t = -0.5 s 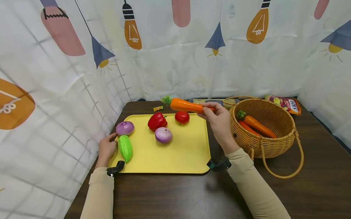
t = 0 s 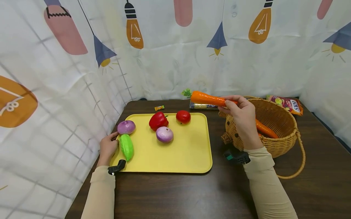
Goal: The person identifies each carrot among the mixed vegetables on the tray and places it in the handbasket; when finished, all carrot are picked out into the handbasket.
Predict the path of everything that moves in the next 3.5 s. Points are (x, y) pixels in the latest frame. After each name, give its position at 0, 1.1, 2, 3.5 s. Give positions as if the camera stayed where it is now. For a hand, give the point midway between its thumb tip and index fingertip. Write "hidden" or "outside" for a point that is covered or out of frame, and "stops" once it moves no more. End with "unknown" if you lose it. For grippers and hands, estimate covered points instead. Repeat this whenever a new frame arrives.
orange carrot with green leaves: (208, 99) (266, 99) (266, 113) (253, 127)
right hand: (221, 99) (285, 98) (280, 106) (238, 105)

